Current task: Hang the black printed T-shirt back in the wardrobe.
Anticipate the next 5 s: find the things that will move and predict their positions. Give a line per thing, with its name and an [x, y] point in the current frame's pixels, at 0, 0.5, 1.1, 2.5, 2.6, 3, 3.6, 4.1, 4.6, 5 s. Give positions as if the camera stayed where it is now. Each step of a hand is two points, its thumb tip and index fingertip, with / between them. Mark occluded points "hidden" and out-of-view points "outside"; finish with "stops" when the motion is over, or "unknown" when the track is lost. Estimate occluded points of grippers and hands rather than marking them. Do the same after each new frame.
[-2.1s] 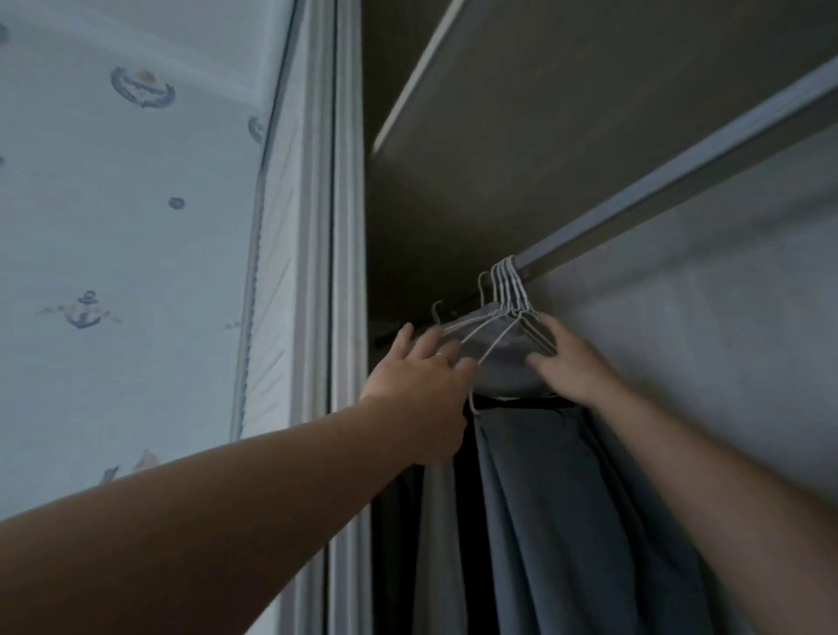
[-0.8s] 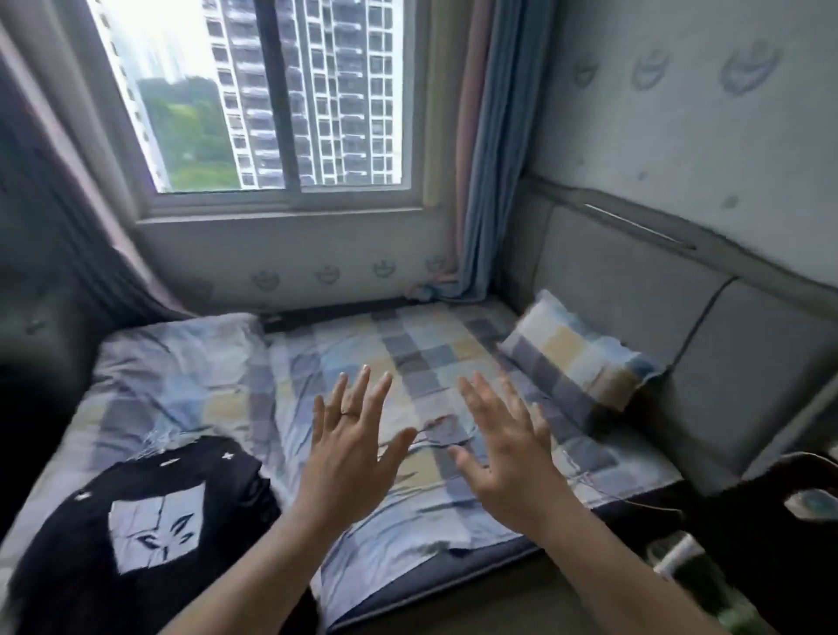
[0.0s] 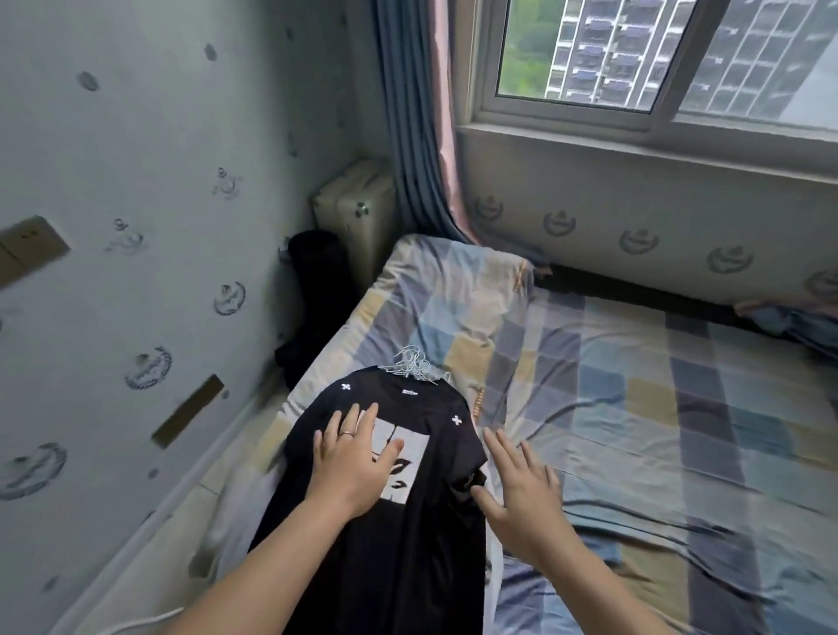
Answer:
black T-shirt with white leaf print: [386, 504] [386, 504] [389, 480] [411, 436] [428, 437] [594, 549] hidden hidden hidden hidden
left hand: [395, 434]/[372, 399] [354, 365]/[343, 353] [366, 377]/[360, 368] [414, 295]/[409, 299] [438, 291]/[434, 297] [668, 335]/[628, 333] unknown
right hand: [472, 481]/[486, 423] [427, 389]/[443, 359] [437, 399]/[449, 383] [550, 383]/[534, 373] [585, 399]/[565, 386] outside unknown

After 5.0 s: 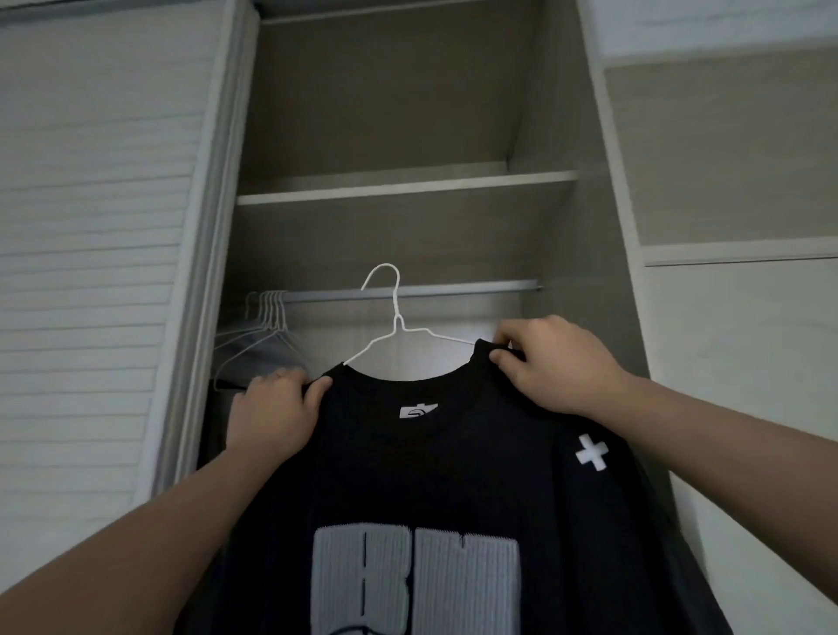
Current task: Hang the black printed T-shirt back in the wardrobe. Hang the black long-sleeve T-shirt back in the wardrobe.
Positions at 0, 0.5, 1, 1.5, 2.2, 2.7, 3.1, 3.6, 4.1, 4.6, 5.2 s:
black T-shirt with white leaf print: [419, 543] [441, 452] [441, 427] [446, 436] [445, 438] [529, 439] [591, 429] [606, 440] [605, 475] [605, 475] hidden
left hand: [323, 376]/[306, 398] [373, 333]/[366, 344] [413, 338]/[405, 335] [411, 353]/[416, 357] [409, 350]/[396, 340] [480, 339]/[477, 331] [529, 336]/[526, 327] [548, 341]/[539, 329] [548, 361]/[544, 333] outside unknown
right hand: [491, 348]/[496, 353] [473, 314]/[478, 323] [438, 310]/[445, 314] [426, 330]/[433, 337] [449, 336]/[443, 331] [517, 325]/[514, 320] [543, 328]/[540, 313] [550, 356]/[546, 314] [578, 367]/[577, 324] outside unknown

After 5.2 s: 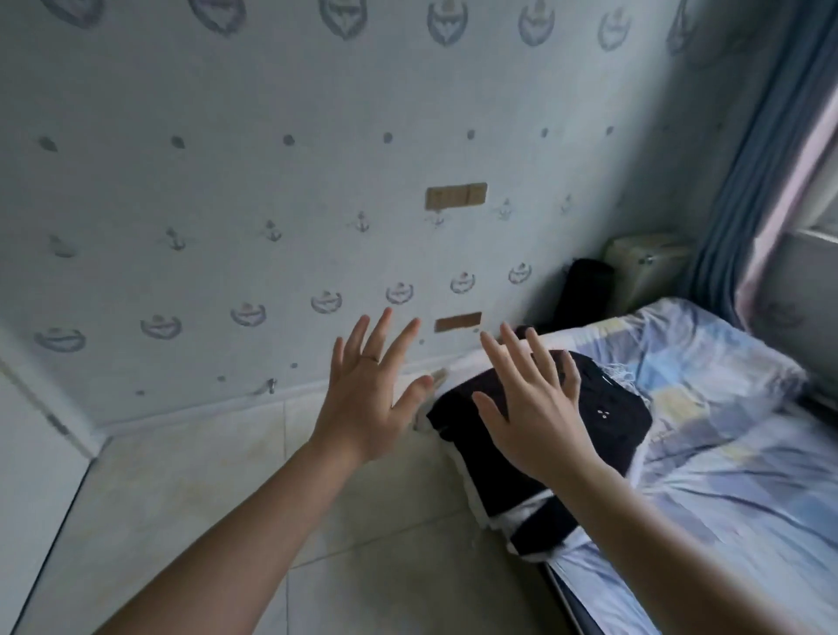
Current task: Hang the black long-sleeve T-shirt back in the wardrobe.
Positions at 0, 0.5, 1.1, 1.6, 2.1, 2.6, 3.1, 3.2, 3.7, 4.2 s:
black long-sleeve T-shirt with small letters: [563, 426] [563, 426] [563, 426] [563, 426] [563, 426] [560, 428] [564, 405] [562, 398] [561, 373] [598, 430]
left hand: [427, 373]/[418, 316] [505, 339]/[502, 315] [554, 313]/[556, 298] [576, 311]/[578, 305] [575, 352]/[577, 347] [590, 355]/[589, 353] [603, 332]/[598, 333] [606, 326]/[601, 327] [625, 308]/[622, 310] [701, 350]/[701, 354]
right hand: [476, 390]/[487, 329] [544, 370]/[565, 339] [588, 344]/[613, 328] [617, 339]/[640, 332] [608, 379]/[625, 376] [634, 405]/[653, 406] [652, 397]/[650, 397] [654, 388]/[653, 387] [668, 362]/[665, 360] [704, 454]/[707, 452]

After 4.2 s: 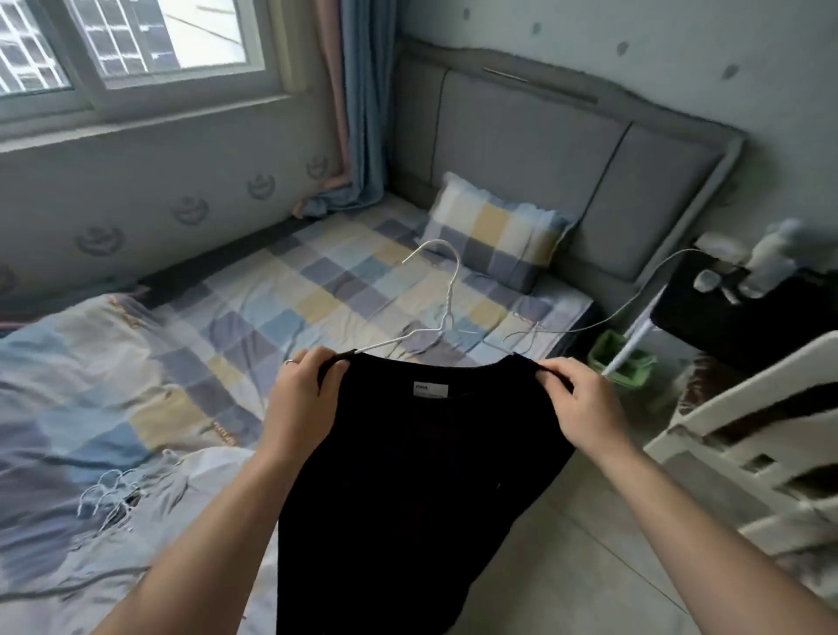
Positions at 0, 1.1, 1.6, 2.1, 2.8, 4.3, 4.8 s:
black long-sleeve T-shirt with small letters: [399, 498] outside outside hidden hidden hidden hidden
left hand: [340, 362]/[340, 363] outside unknown
right hand: [541, 375]/[533, 372] outside unknown

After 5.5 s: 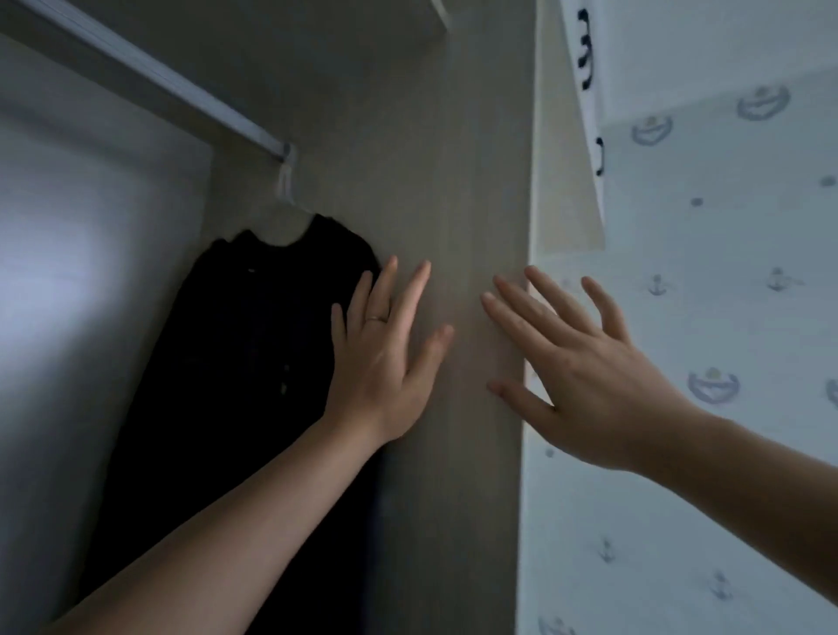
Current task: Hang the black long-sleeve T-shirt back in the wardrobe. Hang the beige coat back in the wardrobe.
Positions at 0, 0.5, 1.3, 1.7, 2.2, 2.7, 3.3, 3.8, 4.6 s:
left hand: [444, 323]/[424, 260] outside unknown
right hand: [492, 376]/[488, 294] outside unknown

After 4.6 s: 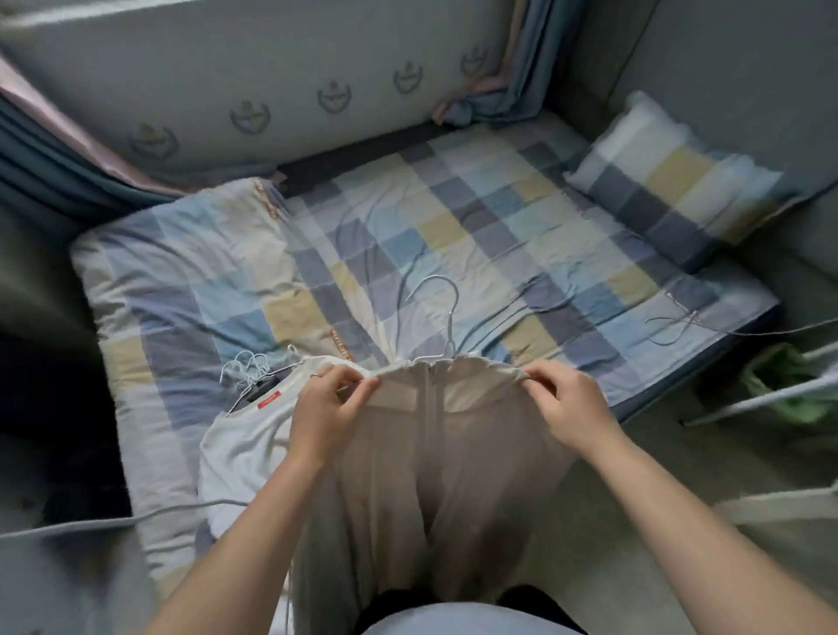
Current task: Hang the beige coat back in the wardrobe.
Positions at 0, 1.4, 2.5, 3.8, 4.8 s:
beige zip-up coat: [432, 491] outside hidden hidden hidden

